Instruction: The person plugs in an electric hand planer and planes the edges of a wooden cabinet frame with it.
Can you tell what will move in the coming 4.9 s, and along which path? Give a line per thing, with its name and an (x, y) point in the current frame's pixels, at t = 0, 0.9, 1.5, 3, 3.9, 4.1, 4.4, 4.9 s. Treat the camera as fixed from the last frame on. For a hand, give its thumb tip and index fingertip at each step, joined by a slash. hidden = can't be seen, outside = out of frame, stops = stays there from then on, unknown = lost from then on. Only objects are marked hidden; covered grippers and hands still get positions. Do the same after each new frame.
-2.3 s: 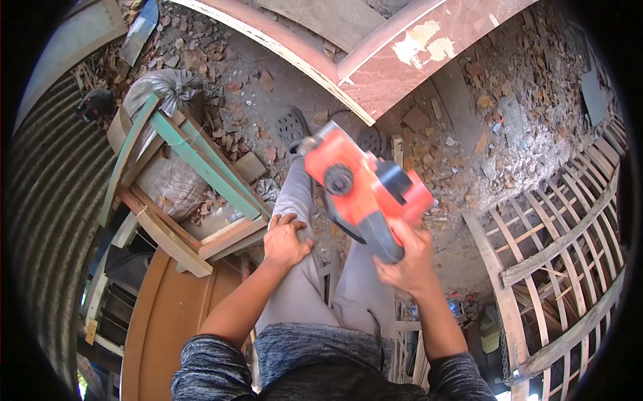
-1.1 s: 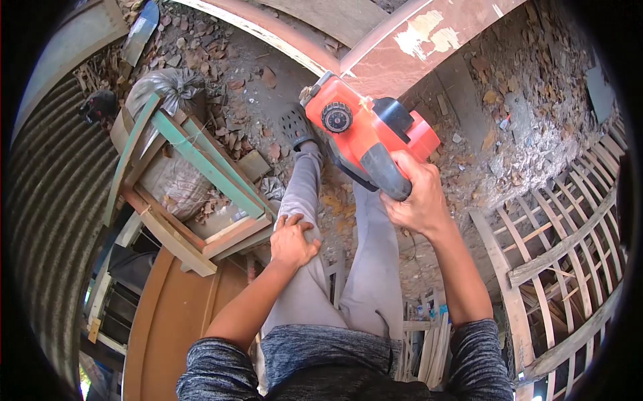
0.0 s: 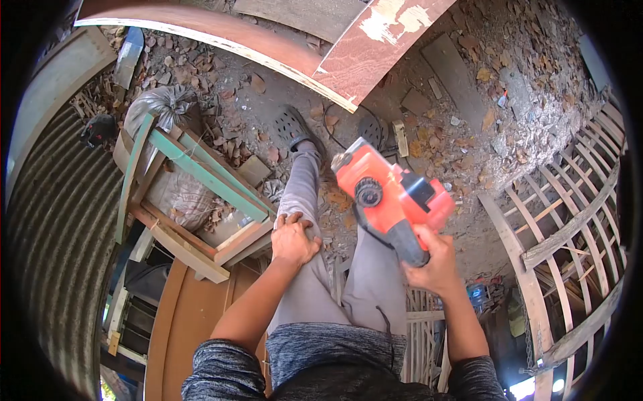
red electric hand planer: (392, 203) (355, 137) (283, 94) (353, 160) (169, 55) (130, 44) (102, 37) (72, 37)
left hand: (316, 239)/(309, 225) (317, 240)/(312, 226) (313, 239)/(308, 225) (313, 239)/(306, 224) (299, 233)/(293, 221) (284, 224)/(280, 213) (214, 207)/(211, 189) (177, 163)/(181, 154)
right hand: (404, 258)/(408, 232) (378, 191)/(380, 165) (303, 154)/(301, 118) (369, 218)/(370, 189) (184, 86)/(182, 66) (137, 59)/(139, 43) (106, 46)/(110, 31) (73, 43)/(77, 32)

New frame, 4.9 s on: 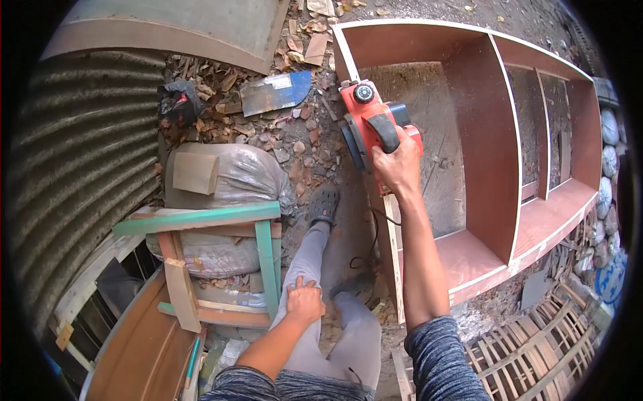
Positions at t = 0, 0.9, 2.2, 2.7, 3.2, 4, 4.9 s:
red electric hand planer: (376, 125) (337, 38) (433, 400) outside outside (488, 375) (480, 345)
left hand: (320, 305)/(318, 295) (319, 278)/(314, 271) (323, 290)/(320, 277) (278, 379)/(271, 372) (264, 378)/(262, 371) (396, 357)/(387, 344) (398, 310)/(392, 305)
right hand: (375, 146)/(382, 133) (340, 46)/(344, 38) outside outside outside (482, 384)/(486, 381) (480, 360)/(483, 358)

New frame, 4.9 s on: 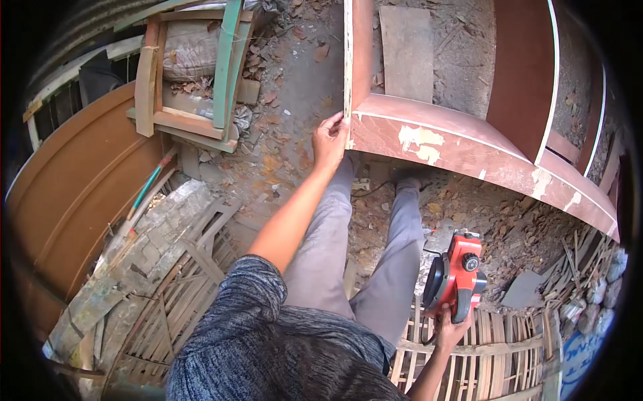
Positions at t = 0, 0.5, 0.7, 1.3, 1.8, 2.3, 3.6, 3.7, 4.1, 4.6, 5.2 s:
red electric hand planer: (458, 277) (457, 267) (459, 271) (462, 280) (463, 280) (463, 277) (529, 231) (538, 221) (547, 198) (560, 170) (586, 212)
left hand: (348, 122)/(344, 117) (342, 122)/(339, 121) (360, 116)/(362, 102) (354, 109)/(355, 106) (345, 45)/(353, 44) (352, 46)/(351, 43) (498, 146)/(490, 137) stops
right hand: (446, 304)/(453, 304) (445, 294)/(453, 291) (448, 296)/(456, 291) (447, 301)/(450, 299) (448, 299)/(454, 298) (446, 296)/(454, 291) (515, 260)/(524, 253) (525, 248)/(535, 241) (536, 221)/(543, 216) (551, 193)/(556, 188) (575, 237)/(580, 233)

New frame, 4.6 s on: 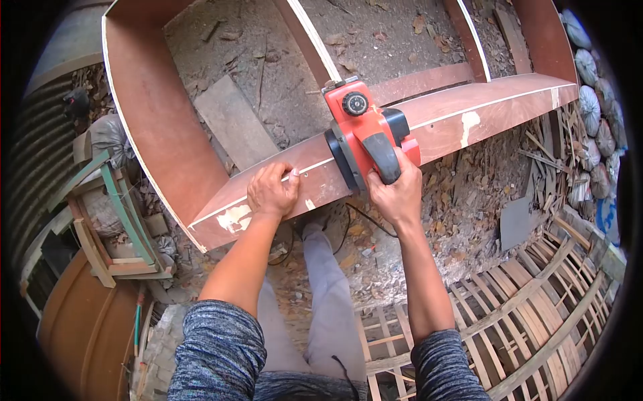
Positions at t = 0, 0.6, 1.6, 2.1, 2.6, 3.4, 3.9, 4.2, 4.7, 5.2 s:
red electric hand planer: (368, 133) (451, 140) (374, 139) (347, 89) (367, 54) (385, 181) (366, 126) (345, 80) (298, 2) outside
right hand: (372, 170)/(380, 157) (452, 188)/(461, 174) (376, 175)/(384, 164) (353, 113)/(361, 102) (374, 55)/(379, 47) (388, 219)/(396, 209) (373, 162)/(380, 153) (352, 106)/(362, 97) (306, 8)/(313, 5) (358, 3)/outside

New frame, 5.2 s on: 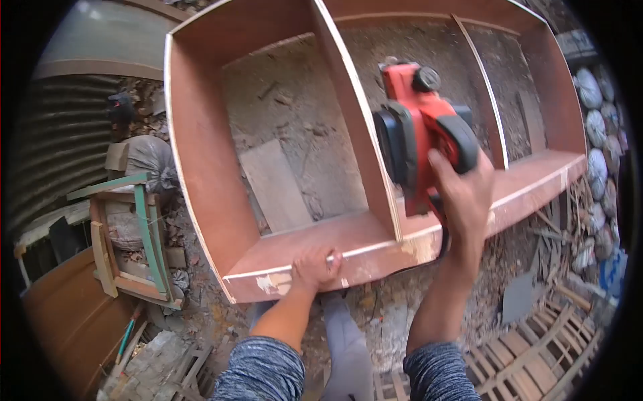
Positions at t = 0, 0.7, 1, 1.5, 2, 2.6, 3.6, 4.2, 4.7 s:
red electric hand planer: (423, 130) (403, 383) (391, 387) (399, 384) outside outside outside hidden hidden
left hand: (338, 256)/(331, 252) (389, 244)/(371, 232) (406, 242)/(390, 234) (395, 240)/(388, 231) (242, 335)/(228, 313) (139, 343)/(138, 336) (91, 286)/(109, 285) (145, 328)/(158, 314) (104, 328)/(123, 306)
right hand: (436, 152)/(445, 132) (399, 395)/(404, 391) (387, 398)/(392, 398) (393, 398)/(398, 397) outside outside outside outside outside

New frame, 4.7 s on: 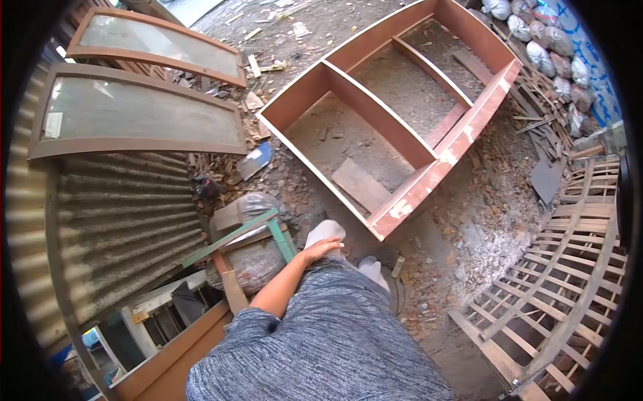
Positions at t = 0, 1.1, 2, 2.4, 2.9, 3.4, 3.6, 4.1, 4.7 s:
red electric hand planer: hidden (301, 128) (272, 84) (281, 75) (277, 84) (285, 81) (293, 75) (313, 56) (326, 43)
left hand: (342, 246)/(341, 239) (222, 188)/(225, 194) (232, 105)/(233, 99) (238, 104)/(243, 99) (244, 100)/(246, 100) stops
right hand: (399, 334)/(402, 333) (297, 139)/(309, 142) (260, 89)/(269, 89) (269, 77)/(273, 79) (265, 85)/(269, 86) (273, 82)/(277, 83) (281, 77)/(284, 78) (305, 59)/(307, 59) (323, 42)/(327, 44)

